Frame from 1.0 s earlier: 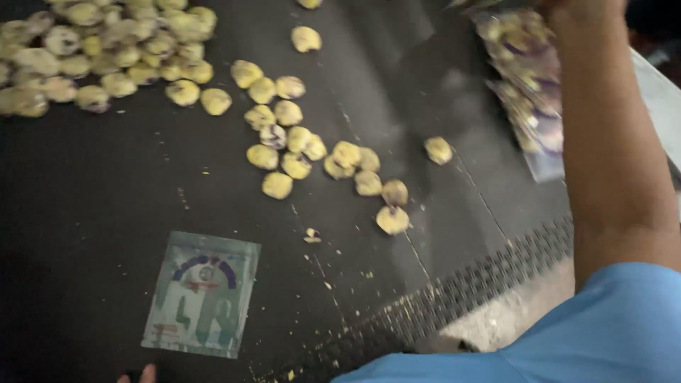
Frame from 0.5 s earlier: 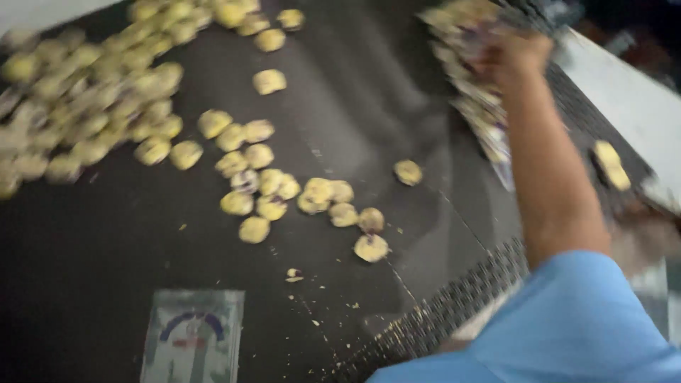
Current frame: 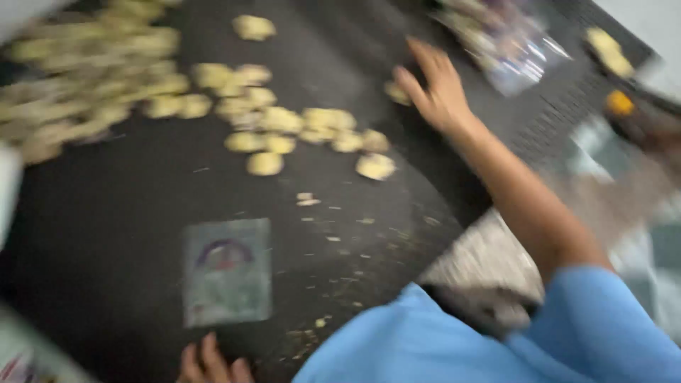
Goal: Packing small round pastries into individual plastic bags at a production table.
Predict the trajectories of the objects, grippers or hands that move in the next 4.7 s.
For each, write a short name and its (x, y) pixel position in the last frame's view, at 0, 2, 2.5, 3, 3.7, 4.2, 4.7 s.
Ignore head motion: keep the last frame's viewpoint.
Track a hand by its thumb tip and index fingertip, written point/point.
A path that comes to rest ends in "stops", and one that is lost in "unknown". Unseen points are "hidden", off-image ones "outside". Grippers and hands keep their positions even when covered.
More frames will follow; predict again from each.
right hand: (401, 74)/(408, 43) outside outside unknown

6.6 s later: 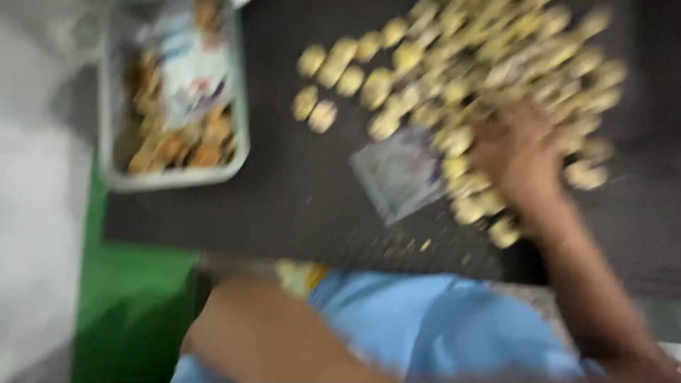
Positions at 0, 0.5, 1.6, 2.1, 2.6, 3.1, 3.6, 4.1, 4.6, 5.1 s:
clear printed plastic bag: (402, 173) (393, 162) (355, 177) (393, 185) (393, 177) (296, 136) (310, 158) (315, 145) (343, 141) (338, 145)
right hand: (481, 148)/(475, 125) (418, 188)/(416, 155) (403, 103)/(395, 81) (437, 180)/(433, 155) (426, 152)/(433, 133) (367, 150)/(366, 146) (420, 136)/(422, 124) (390, 157)/(394, 156) (424, 128)/(420, 119) (400, 136)/(383, 128)

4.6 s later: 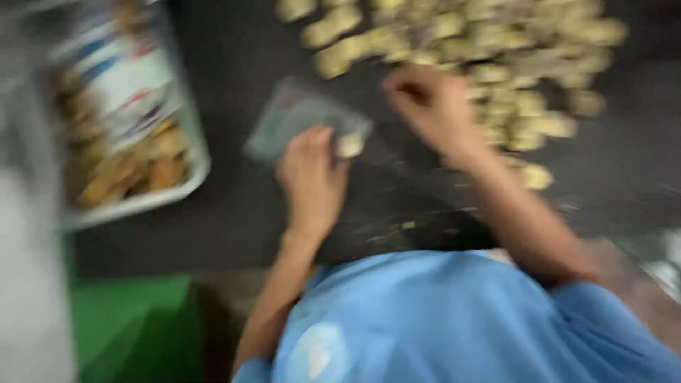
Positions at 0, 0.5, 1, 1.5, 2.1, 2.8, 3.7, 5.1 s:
clear printed plastic bag: (305, 130) (300, 137) (296, 138) (295, 138) (285, 139) (264, 131) (249, 111) (263, 111)
round yellow pastry: (350, 145) hidden hidden hidden hidden hidden (177, 141) (177, 141)
round yellow pastry: hidden hidden (370, 131) (327, 162) hidden hidden (229, 111) (229, 111)
round yellow pastry: hidden hidden hidden hidden (338, 163) (296, 140) (250, 89) (250, 89)
round yellow pastry: hidden hidden (365, 68) (365, 68) (365, 68) (365, 68) (365, 68) (308, 138)
left hand: (340, 163)/(329, 131) (330, 167)/(320, 134) (318, 163)/(314, 136) (336, 162)/(323, 133) (330, 158)/(325, 136) (306, 165)/(297, 138) (245, 151)/(236, 116) (291, 134)/(285, 109)
right hand: (385, 102)/(379, 92) (362, 115)/(343, 110) (377, 138)/(376, 122) (389, 131)/(382, 105) (347, 177)/(346, 148) (324, 152)/(321, 141) (301, 124)/(278, 88) (320, 123)/(330, 108)

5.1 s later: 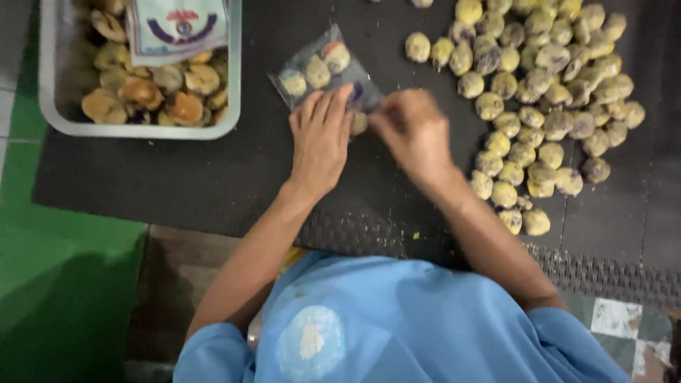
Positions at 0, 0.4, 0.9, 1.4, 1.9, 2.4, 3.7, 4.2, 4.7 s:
clear printed plastic bag: (327, 81) (325, 90) (323, 84) (311, 69) (322, 70) stops
clear printed plastic bag: hidden hidden hidden hidden hidden hidden (371, 59) (398, 129) (409, 105)
round yellow pastry: (293, 83) (293, 83) (293, 83) (279, 58) (294, 41) (296, 33) stops
round yellow pastry: (317, 72) (317, 72) (317, 72) (305, 53) (320, 41) stops
round yellow pastry: (336, 57) (336, 57) (336, 57) (328, 42) (347, 39) stops
round yellow pastry: (358, 122) hidden hidden hidden (297, 68) (295, 59) stops
round yellow pastry: (417, 47) (407, 101) (372, 113) (324, 82) (325, 71) (321, 65) stops
round yellow pastry: hidden hidden hidden (350, 80) (351, 67) stops
left hand: (349, 113)/(352, 87) (360, 123)/(358, 97) (357, 123)/(360, 104) (326, 98)/(327, 90) (307, 101)/(313, 81) (170, 43)/(189, 47) (354, 87)/(357, 94) (392, 153)/(405, 131) (418, 152)/(422, 127)
right hand: (376, 113)/(392, 101) (401, 104)/(407, 87) (367, 125)/(378, 95) (360, 96)/(359, 93) (361, 105)/(352, 81) (360, 165)/(348, 136) (438, 91)/(458, 53) (443, 87)/(457, 81) (417, 170)/(426, 147)

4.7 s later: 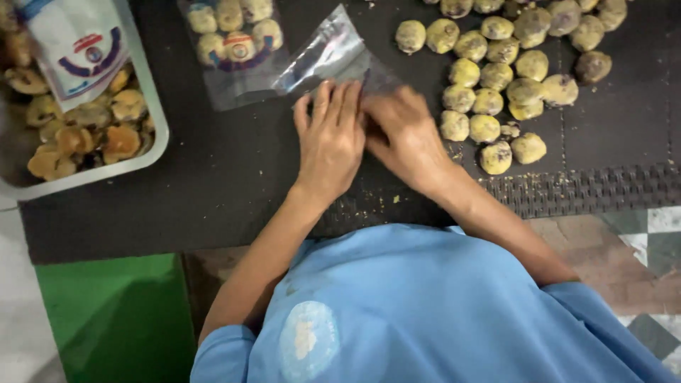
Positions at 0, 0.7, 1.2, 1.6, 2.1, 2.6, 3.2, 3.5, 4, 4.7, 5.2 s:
clear printed plastic bag: (335, 64) (343, 85) (344, 82) (348, 97) (330, 77) (325, 82) (344, 83) (347, 86) (355, 79) (347, 88) (356, 81)
round yellow pastry: hidden hidden hidden hidden hidden hidden (317, 90) (319, 78) (325, 76) (327, 66) (328, 59)
round yellow pastry: (454, 126) (457, 125) (393, 137) (368, 119) hidden hidden (333, 67) (331, 56) (342, 61) (350, 57) (355, 54)
round yellow pastry: hidden hidden hidden hidden (381, 120) (361, 95) (364, 74) (364, 60) (374, 49) (380, 51) (386, 53)
left hand: (363, 113)/(358, 84) (354, 120)/(367, 94) (370, 124)/(370, 96) (373, 120)/(371, 97) (363, 117)/(364, 97) (349, 123)/(348, 93) (320, 109)/(316, 106) (305, 107)/(312, 80) (333, 112)/(327, 73) (310, 100)/(316, 94) (324, 105)/(335, 84)
right hand: (369, 132)/(369, 105) (453, 123)/(461, 114) (379, 148)/(406, 131) (408, 45)/(406, 20) (370, 147)/(394, 116) (363, 106)/(364, 97) (382, 118)/(377, 106) (389, 116)/(376, 61) (393, 114)/(381, 64) (342, 78)/(337, 72) (380, 99)/(364, 76)

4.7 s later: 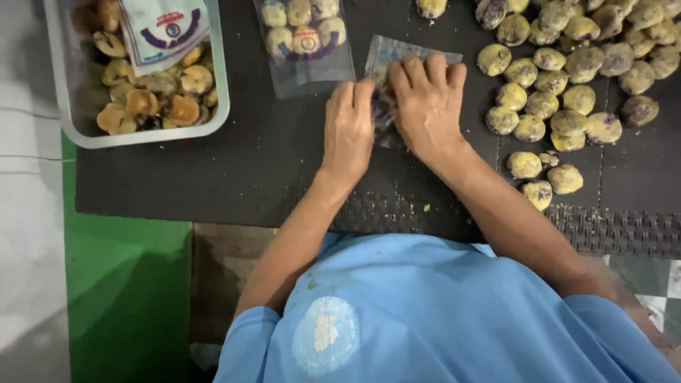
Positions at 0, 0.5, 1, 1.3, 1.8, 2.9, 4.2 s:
clear printed plastic bag: (404, 90) (412, 87) (384, 88) (409, 91) (410, 88) (412, 94) (402, 96)
round yellow pastry: (383, 71) (386, 64) (345, 79) (366, 91) stops
round yellow pastry: (408, 65) (414, 63) (373, 67) (391, 76) stops
round yellow pastry: (437, 64) (444, 66) (401, 61) (418, 63) stops
round yellow pastry: (502, 119) (502, 119) (503, 127) (503, 132) (449, 137) hidden hidden
round yellow pastry: (511, 97) (511, 97) (511, 97) (511, 97) (489, 116) (485, 108) hidden
left hand: (367, 97)/(374, 92) (378, 104)/(392, 86) (367, 129)/(393, 94) (423, 126)/(431, 97) (431, 120)/(434, 93) (420, 129)/(438, 105) (423, 124)/(433, 102)
right hand: (402, 81)/(399, 74) (430, 108)/(419, 83) (445, 122)/(456, 88) (494, 142)/(509, 117) (442, 145)/(454, 130) (501, 153)/(525, 117) (480, 121)/(482, 107)

